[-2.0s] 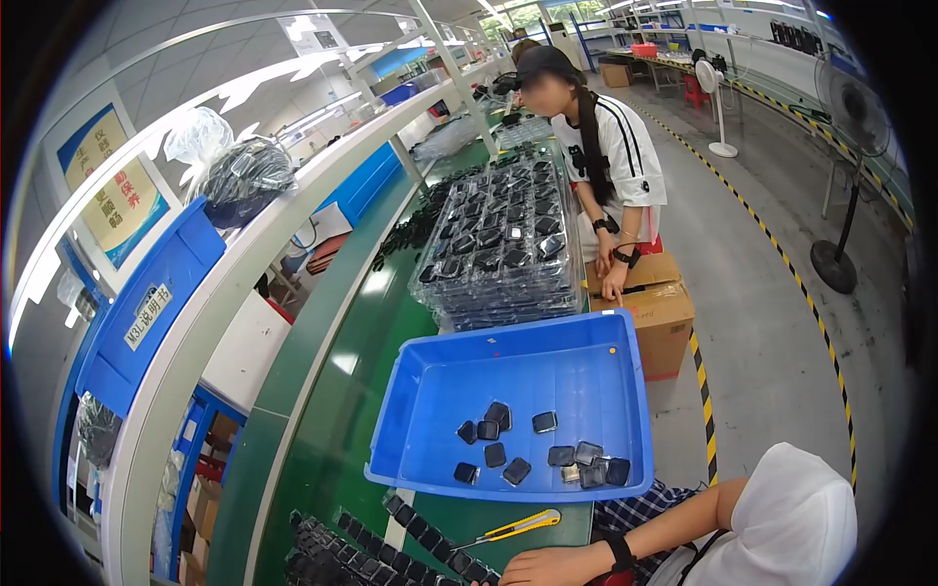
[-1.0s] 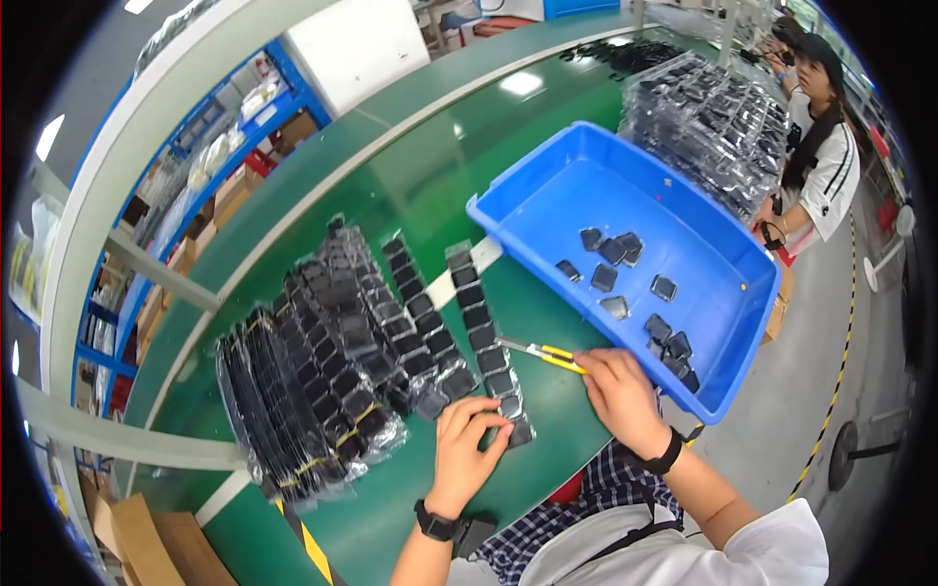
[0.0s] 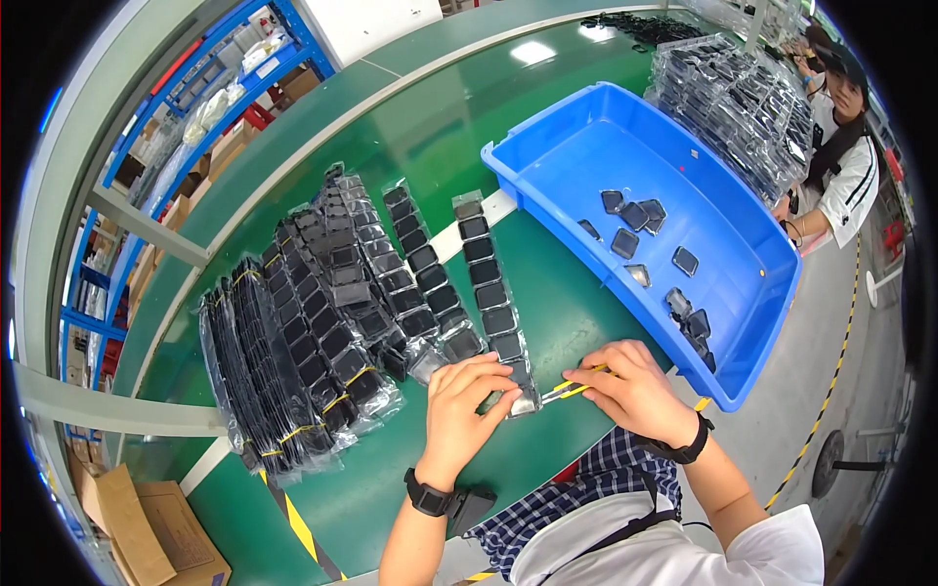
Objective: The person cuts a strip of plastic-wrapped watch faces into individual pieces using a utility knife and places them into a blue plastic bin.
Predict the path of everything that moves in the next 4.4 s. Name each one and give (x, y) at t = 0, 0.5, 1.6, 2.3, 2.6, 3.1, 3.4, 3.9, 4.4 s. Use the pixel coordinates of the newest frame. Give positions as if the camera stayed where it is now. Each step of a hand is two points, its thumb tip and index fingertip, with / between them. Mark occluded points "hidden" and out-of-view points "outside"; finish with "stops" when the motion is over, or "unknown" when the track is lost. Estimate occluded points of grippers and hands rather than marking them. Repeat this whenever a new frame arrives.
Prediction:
yellow utility knife: (575, 385) (566, 387) (577, 381) (533, 328) (534, 329) (532, 326) (531, 324) (539, 334) (551, 367)
strip of plastic-wrapped watch faces: (492, 300) (501, 287) (472, 263) (450, 258) (483, 255) (552, 269) (497, 276) (487, 302) (489, 289)
left hand: (516, 393)/(509, 388) (519, 389)/(512, 384) (481, 387)/(478, 376) (448, 389)/(437, 372) (486, 384)/(480, 367) (627, 323)/(627, 292) (511, 393)/(514, 350) (502, 407)/(500, 384) (516, 380)/(508, 369)
right hand: (587, 398)/(569, 379) (587, 391)/(565, 381) (569, 390)/(556, 373) (533, 346)/(533, 322) (532, 340)/(532, 318) (533, 338)/(531, 322) (533, 338)/(532, 319) (543, 356)/(536, 328) (565, 375)/(546, 360)

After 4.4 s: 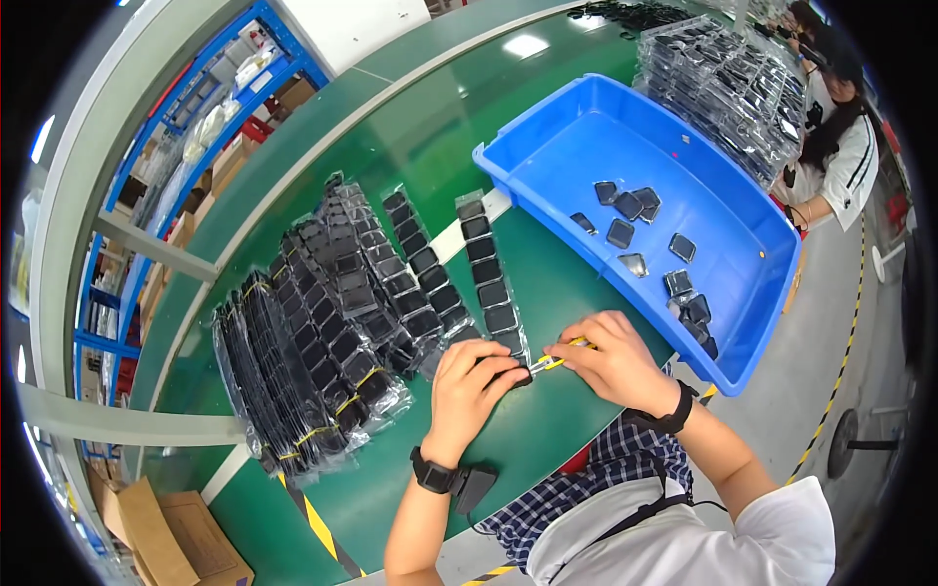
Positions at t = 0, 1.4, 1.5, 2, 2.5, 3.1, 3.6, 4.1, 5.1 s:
yellow utility knife: (554, 359) (556, 365) (567, 380) (592, 346) (569, 334) (563, 341) (551, 345) (560, 373) hidden
strip of plastic-wrapped watch faces: (490, 286) (493, 286) (492, 277) (494, 273) (495, 281) (491, 273) (496, 273) (514, 258) (514, 258)
single wrapped black watch face: hidden (522, 379) (523, 377) (548, 312) (659, 221) stops
single wrapped black watch face: hidden hidden hidden hidden hidden (518, 350) (517, 355) (479, 343) (676, 253)
left hand: (521, 373)/(513, 363) (529, 367)/(520, 357) (527, 366)/(519, 356) (549, 291)/(545, 282) (521, 388)/(519, 367) (510, 344)/(508, 335) (513, 347)/(508, 338) (498, 339)/(499, 331) (612, 313)/(627, 275)
right hand: (569, 366)/(550, 352) (584, 365)/(563, 354) (590, 370)/(570, 362) (600, 363)/(599, 336) (588, 351)/(579, 330) (578, 351)/(562, 335) (572, 347)/(554, 335) (588, 366)/(563, 360) (546, 344)/(537, 328)

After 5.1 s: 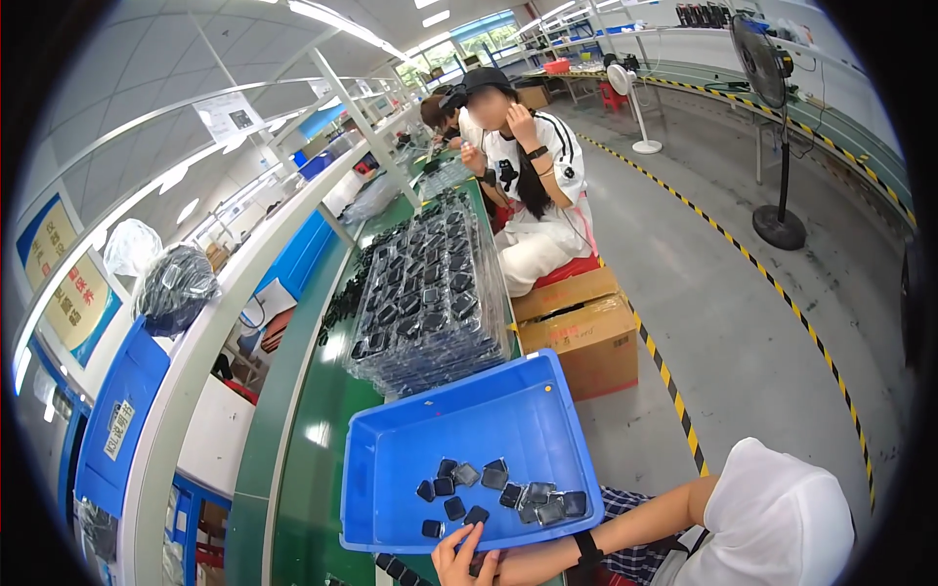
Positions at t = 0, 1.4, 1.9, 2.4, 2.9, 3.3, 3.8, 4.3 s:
left hand: (496, 552)/(480, 527) (512, 547)/(492, 524) stops

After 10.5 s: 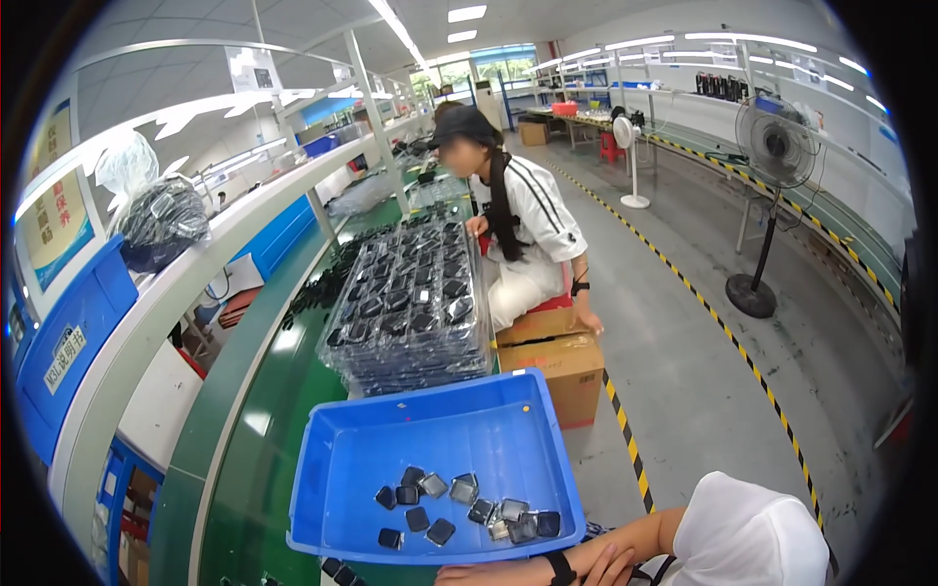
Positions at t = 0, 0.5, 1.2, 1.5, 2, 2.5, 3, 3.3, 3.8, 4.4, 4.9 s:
strip of plastic-wrapped watch faces: (347, 579) (347, 579) (347, 579) (347, 579) (347, 579) (347, 579) (347, 579) (347, 579) (347, 579) (347, 579) outside
right hand: outside outside outside outside outside outside outside outside outside (462, 585)/(438, 580) outside/(440, 584)

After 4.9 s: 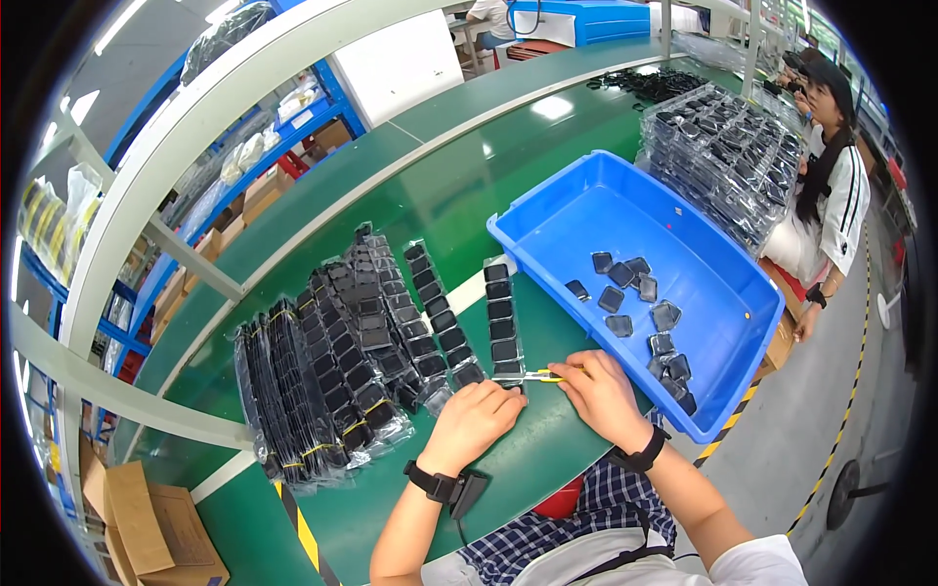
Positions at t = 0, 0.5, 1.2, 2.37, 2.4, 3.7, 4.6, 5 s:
yellow utility knife: (545, 375) (549, 386) (547, 396) (541, 405) (541, 404) (542, 405) (543, 405) hidden
strip of plastic-wrapped watch faces: (503, 328) (501, 335) (504, 333) (621, 297) stops
single wrapped black watch face: hidden (514, 390) (513, 397) (581, 319) (582, 316) hidden hidden hidden
left hand: (514, 413)/(524, 398) (514, 383)/(515, 374) (516, 389)/(517, 379) (570, 309)/(574, 302) (572, 307)/(576, 300) (575, 333)/(581, 302) (582, 345)/(585, 304) (615, 431)/(643, 384)
right hand: (563, 387)/(556, 367) (563, 392)/(548, 378) (572, 400)/(550, 387) (555, 406)/(534, 395) (556, 405)/(535, 393) (559, 411)/(536, 399) (559, 411)/(535, 399) (562, 414)/(554, 385)

